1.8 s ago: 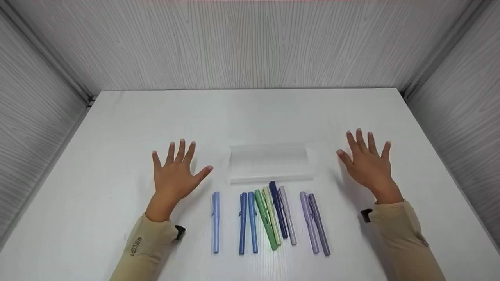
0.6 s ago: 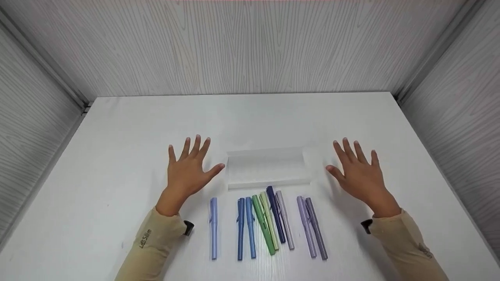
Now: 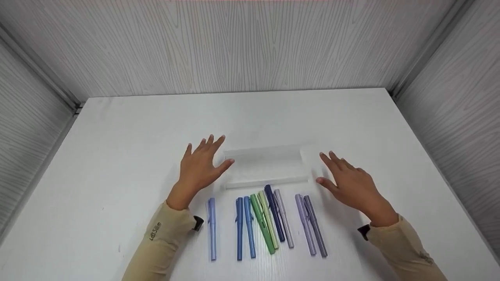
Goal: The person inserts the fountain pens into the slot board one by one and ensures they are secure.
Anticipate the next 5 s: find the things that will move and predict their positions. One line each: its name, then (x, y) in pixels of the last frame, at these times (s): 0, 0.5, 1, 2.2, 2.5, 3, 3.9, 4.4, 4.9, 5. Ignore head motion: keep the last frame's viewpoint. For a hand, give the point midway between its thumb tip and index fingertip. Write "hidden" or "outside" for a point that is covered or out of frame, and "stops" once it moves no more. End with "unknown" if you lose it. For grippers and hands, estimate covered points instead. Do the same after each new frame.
dark purple fountain pen: (316, 226) (316, 226) (316, 226) (321, 221) (321, 209) (319, 188) (312, 163) (309, 154) stops
right hand: (316, 165) (307, 188) (303, 203) (309, 200) (312, 188) (313, 169) (310, 145) (307, 138) stops

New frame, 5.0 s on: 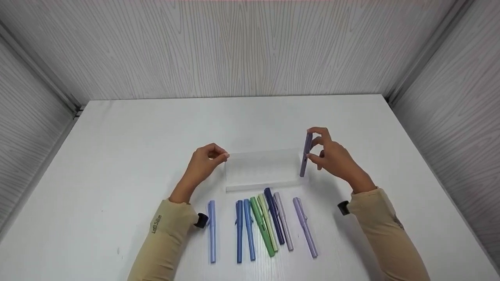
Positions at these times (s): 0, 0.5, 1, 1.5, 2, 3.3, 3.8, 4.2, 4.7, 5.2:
right hand: (305, 141) (303, 144) (300, 143) (298, 140) (303, 146) (299, 201) (299, 205) (298, 206) (298, 205) (301, 199)

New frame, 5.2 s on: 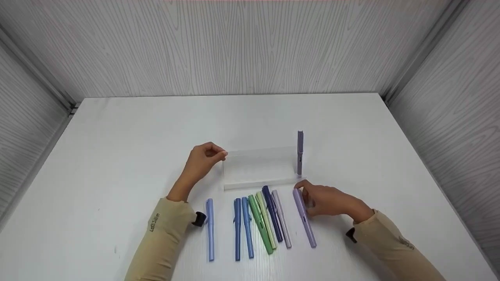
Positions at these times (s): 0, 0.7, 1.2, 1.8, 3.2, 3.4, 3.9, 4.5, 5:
lavender fountain pen: (305, 218) (308, 204) (307, 199) (306, 184) (296, 153) (296, 153) (294, 156) stops
right hand: (298, 197) (302, 184) (304, 178) (304, 164) (298, 139) (296, 139) (293, 141) (291, 140) (289, 140)

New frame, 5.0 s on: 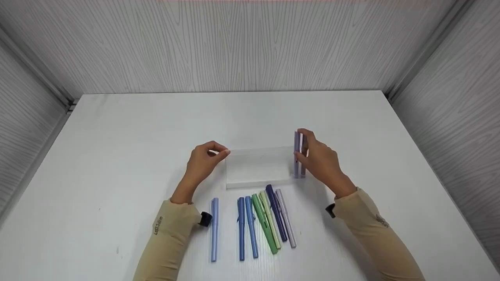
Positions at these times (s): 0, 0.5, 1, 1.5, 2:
right hand: (293, 138) (291, 144) (284, 165) (279, 191) (277, 198)

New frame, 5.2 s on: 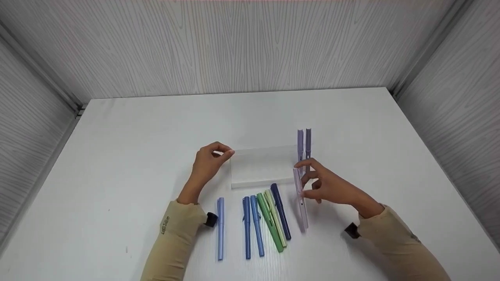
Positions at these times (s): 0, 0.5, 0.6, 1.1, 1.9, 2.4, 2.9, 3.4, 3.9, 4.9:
pale lilac fountain pen: (301, 197) (304, 183) (304, 181) (303, 166) (300, 157) (297, 154) (295, 153) stops
right hand: (293, 177) (300, 163) (300, 161) (301, 149) (299, 139) (294, 138) (294, 137) (292, 140) stops

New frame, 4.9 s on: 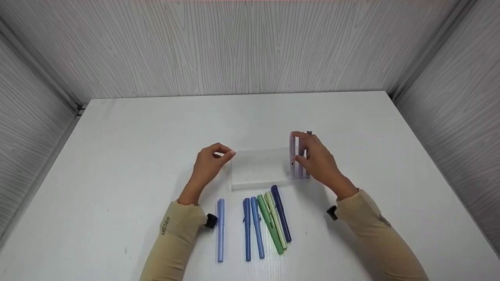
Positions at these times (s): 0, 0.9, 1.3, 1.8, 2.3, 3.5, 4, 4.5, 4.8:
right hand: (290, 142) (290, 141) (293, 140) (295, 150) (287, 166) (272, 195) stops

